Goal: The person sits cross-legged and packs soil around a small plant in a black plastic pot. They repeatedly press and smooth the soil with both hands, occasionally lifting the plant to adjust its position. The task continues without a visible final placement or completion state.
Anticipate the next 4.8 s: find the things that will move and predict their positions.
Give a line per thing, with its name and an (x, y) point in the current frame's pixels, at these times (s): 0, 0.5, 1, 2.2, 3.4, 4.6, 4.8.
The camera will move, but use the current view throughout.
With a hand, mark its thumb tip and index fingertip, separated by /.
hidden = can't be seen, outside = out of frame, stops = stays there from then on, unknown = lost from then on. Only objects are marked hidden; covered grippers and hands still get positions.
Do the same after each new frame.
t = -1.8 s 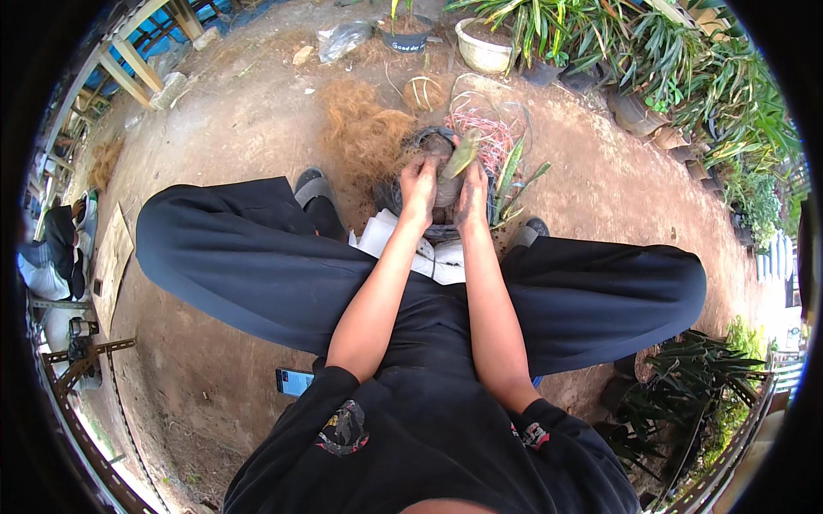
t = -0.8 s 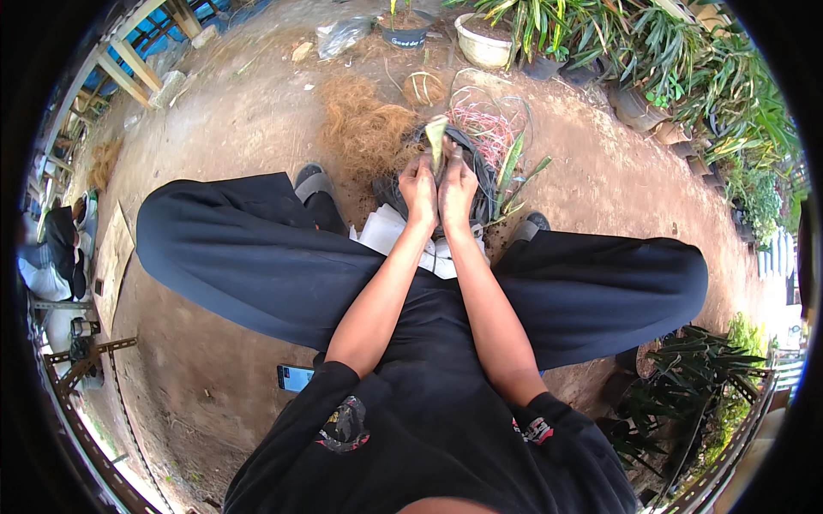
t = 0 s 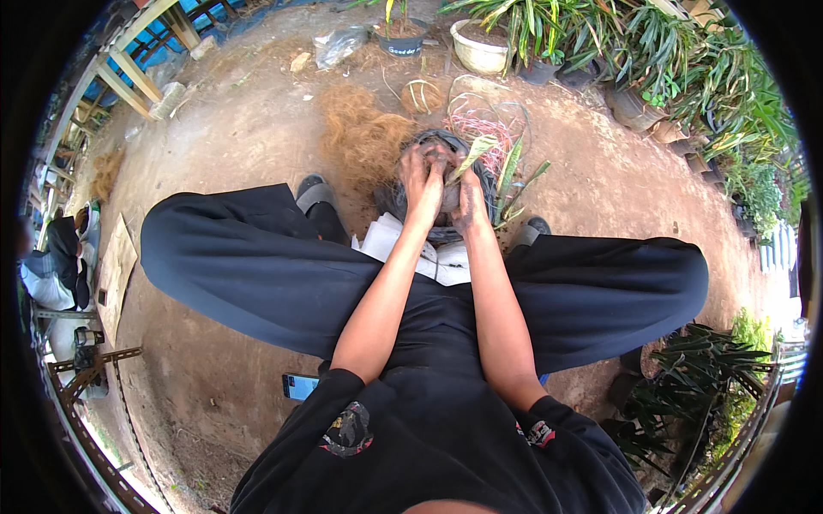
left hand: (438, 159)/(433, 151) (428, 159)/(439, 161) (438, 164)/(448, 170) (434, 166)/(441, 168) (433, 163)/(439, 166) stops
right hand: (457, 155)/(439, 153) (466, 163)/(451, 158) (482, 155)/(454, 151) (475, 159)/(448, 159) (471, 163)/(448, 160) (477, 163)/(453, 157) (471, 158)/(447, 154)

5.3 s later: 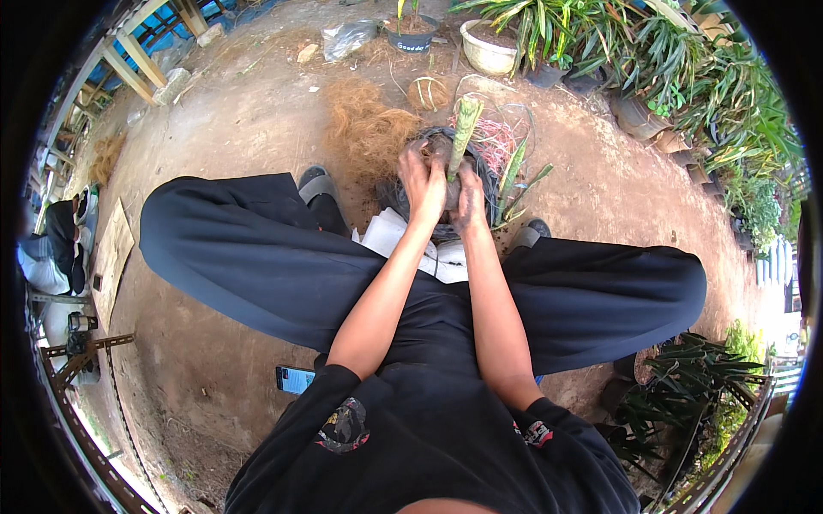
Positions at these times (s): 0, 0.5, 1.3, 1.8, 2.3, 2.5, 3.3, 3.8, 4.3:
left hand: (436, 156)/(426, 144) (435, 158)/(445, 159) (429, 157)/(428, 149) (425, 162)/(436, 161) (436, 159)/(431, 152) (427, 155)/(434, 153) (439, 168)/(431, 155) (430, 160)/(439, 159) (436, 159)/(434, 151)
right hand: (461, 158)/(443, 155) (473, 166)/(460, 154) (452, 166)/(442, 164) (461, 158)/(446, 150) (454, 164)/(443, 163) (466, 161)/(453, 159) (452, 164)/(440, 169) (458, 160)/(454, 149) (462, 157)/(446, 152)

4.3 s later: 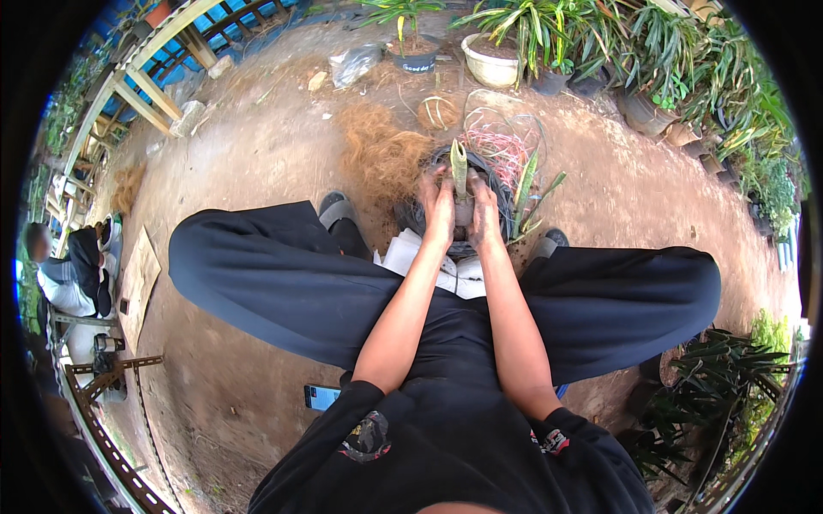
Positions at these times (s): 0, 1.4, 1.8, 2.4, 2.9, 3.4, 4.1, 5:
left hand: (447, 178)/(446, 170) (441, 177)/(452, 176) (454, 178)/(461, 177) (441, 174)/(448, 172) (461, 179)/(462, 172) (436, 178)/(438, 174) (451, 177)/(446, 171) (448, 182)/(458, 186)
right hand: (472, 175)/(457, 171) (479, 177)/(466, 171) (487, 170)/(469, 161) (480, 180)/(468, 173) (494, 171)/(472, 160) (480, 177)/(464, 176) (477, 175)/(458, 174) (485, 170)/(470, 159)

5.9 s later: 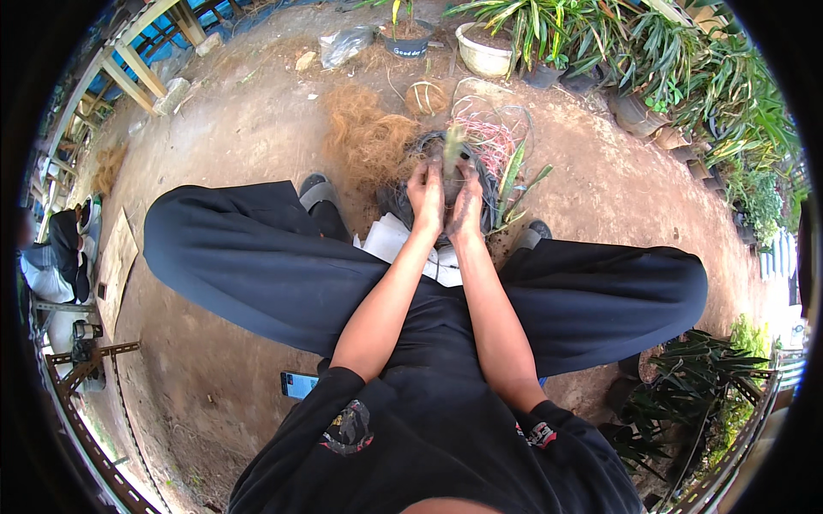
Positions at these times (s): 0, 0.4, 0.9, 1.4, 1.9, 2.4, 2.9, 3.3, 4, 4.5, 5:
left hand: (433, 162)/(440, 162) (446, 168)/(450, 169) (436, 163)/(424, 156) (443, 165)/(448, 163) (438, 167)/(427, 148) (420, 161)/(431, 163) (423, 159)/(416, 151) (427, 157)/(435, 157) (431, 158)/(428, 141) (436, 162)/(448, 165) (449, 165)/(454, 162)
right hand: (467, 164)/(449, 155) (474, 160)/(454, 148) (461, 165)/(447, 165) (462, 158)/(446, 150) (454, 168)/(443, 167) (457, 158)/(441, 149) (452, 165)/(437, 165) (471, 164)/(455, 162) (467, 161)/(443, 154) (471, 167)/(460, 159) (484, 161)/(464, 149)

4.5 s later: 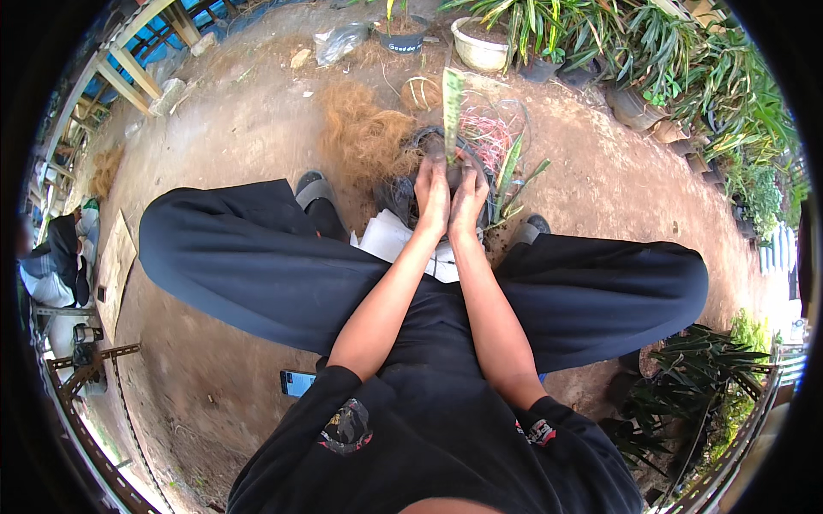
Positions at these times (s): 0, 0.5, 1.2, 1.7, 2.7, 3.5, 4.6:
soil ball with snake plant leaf: (453, 171) (457, 187) (449, 172) (458, 191) (448, 185) (434, 174) (435, 177)
left hand: (432, 158)/(444, 160) (445, 160)/(450, 157) (427, 157)/(435, 153) (448, 156)/(449, 146) (431, 157)/(446, 161) (407, 159)/(423, 160) (411, 161)/(421, 161)
right hand: (467, 162)/(456, 154) (480, 155)/(460, 144) (475, 160)/(455, 148) (490, 157)/(464, 142) (482, 151)/(461, 139) (467, 159)/(445, 151) (457, 157)/(437, 152)

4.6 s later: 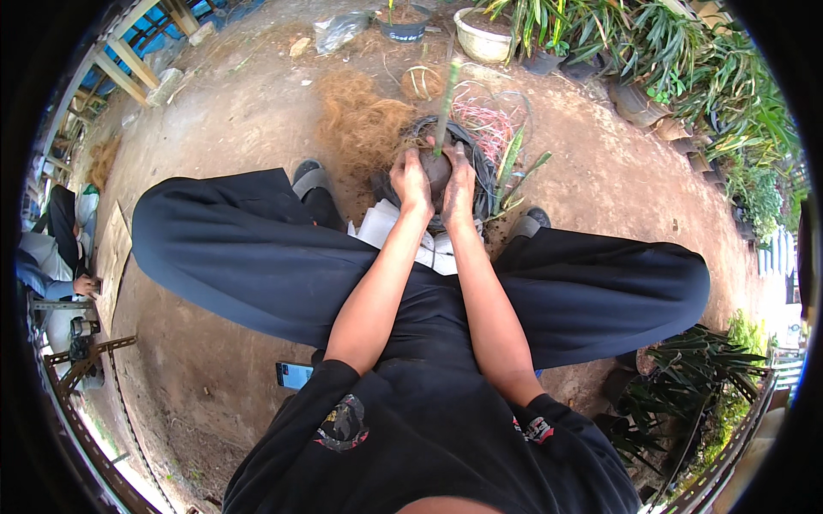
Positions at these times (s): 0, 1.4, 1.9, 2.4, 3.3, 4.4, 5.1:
soil ball with snake plant leaf: (435, 167) (452, 174) (446, 165) (453, 173) (401, 154) (416, 153) (437, 152)
left hand: (411, 151)/(420, 150) (442, 147)/(433, 134) (430, 146)/(440, 145) (447, 143)/(429, 133) (407, 139)/(395, 140) (378, 137)/(407, 133) (434, 141)/(430, 133)
right hand: (458, 147)/(437, 142) (467, 148)/(446, 143) (466, 149)/(453, 138) (457, 146)/(447, 142) (442, 178)/(456, 169) (458, 143)/(457, 140) (448, 148)/(451, 135)

